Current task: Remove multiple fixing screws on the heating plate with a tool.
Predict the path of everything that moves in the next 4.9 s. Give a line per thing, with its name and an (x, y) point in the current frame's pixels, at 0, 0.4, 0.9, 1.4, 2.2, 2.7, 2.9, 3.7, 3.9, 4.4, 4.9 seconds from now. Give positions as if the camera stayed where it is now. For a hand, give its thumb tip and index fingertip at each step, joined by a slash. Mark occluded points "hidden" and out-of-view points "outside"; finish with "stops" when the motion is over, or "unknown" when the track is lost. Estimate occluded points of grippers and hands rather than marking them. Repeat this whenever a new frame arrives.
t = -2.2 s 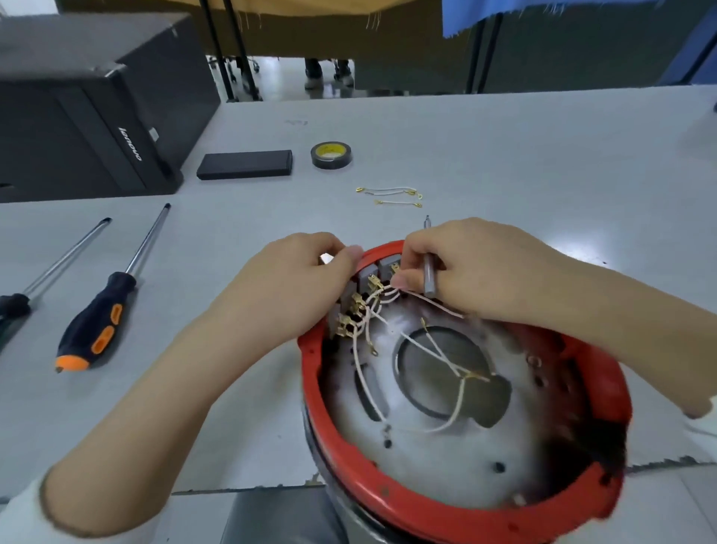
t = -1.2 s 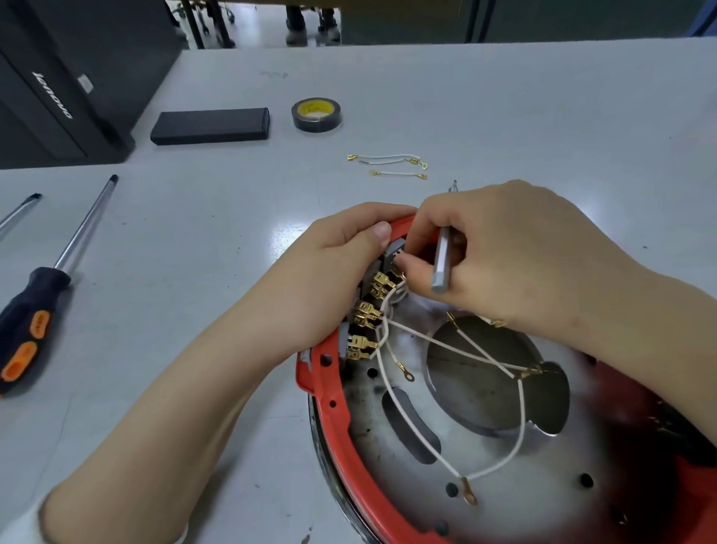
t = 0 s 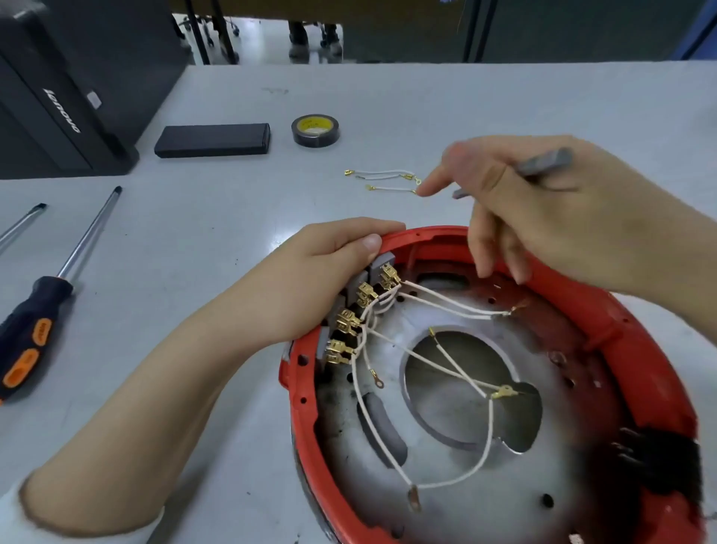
round red cooker base with metal plate and wiring: (487, 409) (461, 412) stops
slim silver precision screwdriver: (510, 176) (458, 202) (461, 208) (448, 192) (425, 187) (425, 187) (427, 185) (403, 182) (396, 187) stops
left hand: (373, 238)/(408, 233) (382, 240)/(416, 238) (383, 244)/(419, 239) (383, 242)/(420, 239) (385, 245)/(420, 244) (386, 245)/(421, 246) (388, 244)/(422, 245) (385, 244)/(416, 248) (382, 243)/(405, 255) (380, 239)/(407, 249) (382, 240)/(412, 244)
right hand: (450, 133)/(414, 204) (399, 204)/(446, 214) (405, 204)/(457, 214) (381, 204)/(424, 210) (370, 158)/(410, 213) (385, 145)/(410, 210) (387, 143)/(415, 208) (362, 156)/(389, 212) (359, 157)/(380, 215) (360, 169)/(379, 210) (359, 150)/(383, 208)

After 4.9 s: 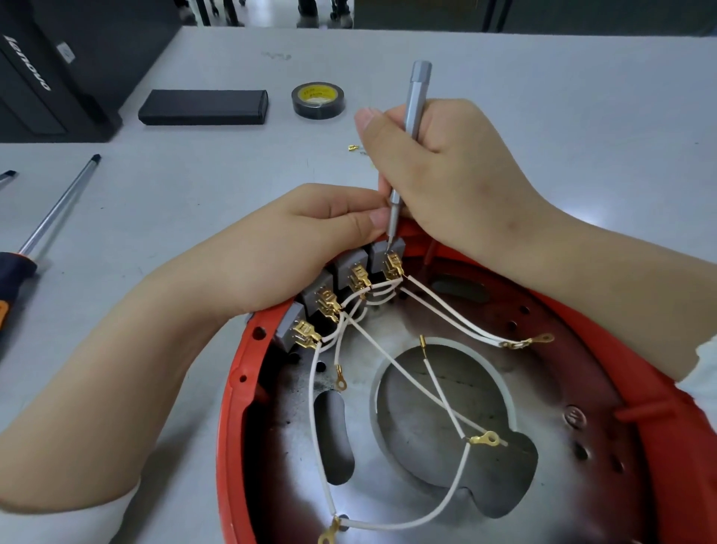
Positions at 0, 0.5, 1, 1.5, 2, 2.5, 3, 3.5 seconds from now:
slim silver precision screwdriver: (406, 155) (403, 155) (397, 158) (405, 156) (402, 156) (397, 159) (399, 158) (418, 141)
right hand: (362, 110)/(389, 184) (357, 115)/(386, 185) (355, 136)/(382, 191) (363, 122)/(396, 188) (362, 123)/(388, 189) (355, 124)/(386, 185) (355, 130)/(385, 194) (365, 104)/(394, 179)

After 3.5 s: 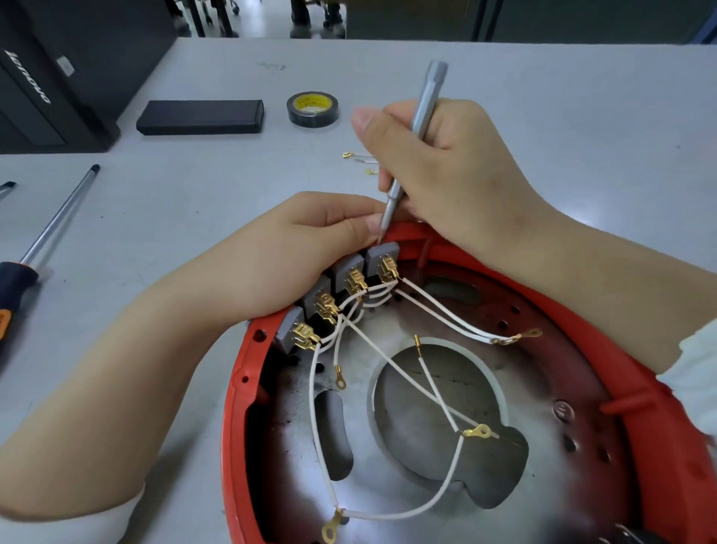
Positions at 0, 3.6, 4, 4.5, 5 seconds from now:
round red cooker base with metal plate and wiring: (466, 426) (471, 422) (472, 422) (472, 421) (482, 427)
slim silver precision screwdriver: (410, 151) hidden hidden hidden (457, 267)
left hand: (380, 224)/(414, 229) (361, 258)/(404, 224) (362, 254)/(404, 223) (363, 255)/(403, 222) (389, 237)/(427, 242)

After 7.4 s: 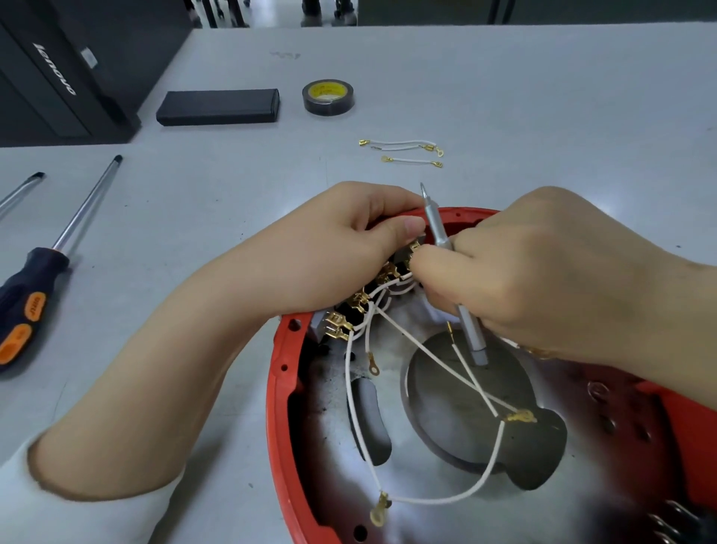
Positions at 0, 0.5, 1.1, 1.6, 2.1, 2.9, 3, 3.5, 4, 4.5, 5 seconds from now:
round red cooker base with metal plate and wiring: (499, 409) (500, 409) (497, 416) (494, 423) (491, 414) stops
slim silver precision screwdriver: (454, 275) (489, 216) (553, 108) (461, 149) (465, 148) (467, 146) (462, 145) (486, 150) (480, 158) (474, 152) (475, 152)
left hand: (420, 219)/(455, 227) (419, 217)/(451, 224) (426, 216)/(457, 215) (428, 206)/(466, 220) (435, 207)/(473, 218) (441, 206)/(480, 233) (439, 206)/(476, 238) (430, 206)/(466, 224) (428, 207)/(466, 219) (437, 208)/(464, 237) (434, 206)/(467, 228)

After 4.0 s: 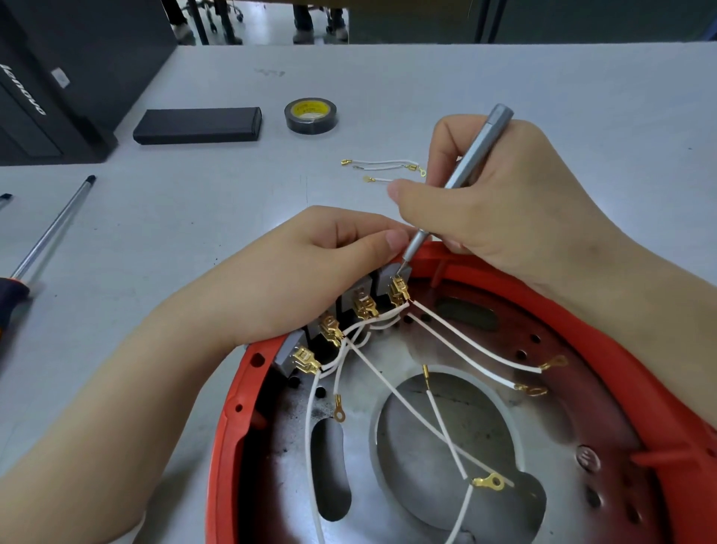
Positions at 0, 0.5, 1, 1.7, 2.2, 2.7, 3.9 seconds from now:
slim silver precision screwdriver: (454, 187) (446, 182) (448, 182) (447, 182) (433, 180) (439, 182) (446, 183)
left hand: (403, 236)/(443, 247) (412, 238)/(440, 267) (409, 236)/(444, 257) (408, 237)/(447, 260) (418, 237)/(412, 265) (412, 239)/(435, 262) (406, 236)/(445, 255)
right hand: (379, 186)/(439, 195) (362, 197)/(421, 213) (386, 204)/(437, 213) (389, 205)/(441, 214) (378, 218)/(434, 215) (380, 207)/(437, 212) (389, 209)/(448, 209)

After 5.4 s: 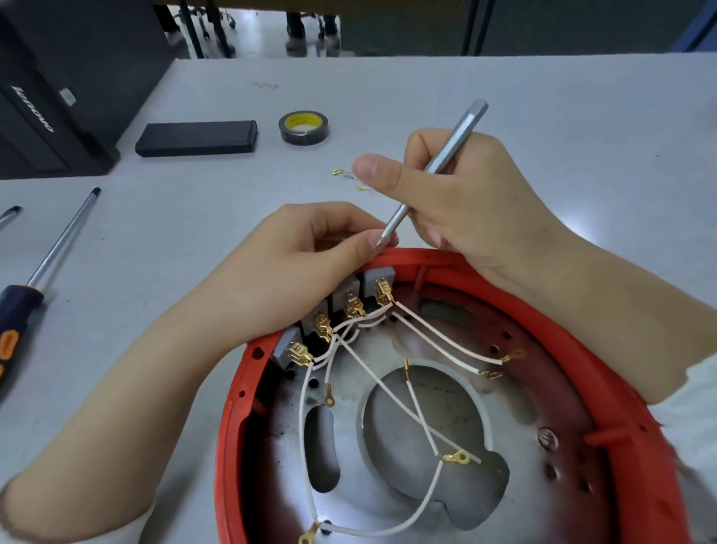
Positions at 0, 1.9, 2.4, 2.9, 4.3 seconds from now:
round red cooker base with metal plate and wiring: (450, 446) (501, 435) (501, 434) (501, 434) (444, 418)
slim silver precision screwdriver: (431, 172) (418, 300) (419, 301) (420, 304) (433, 214)
left hand: (388, 233)/(406, 242) (353, 273)/(395, 250) (355, 273)/(393, 246) (354, 273)/(392, 248) (362, 271)/(403, 240)
right hand: (355, 156)/(423, 188) (351, 291)/(377, 293) unknown

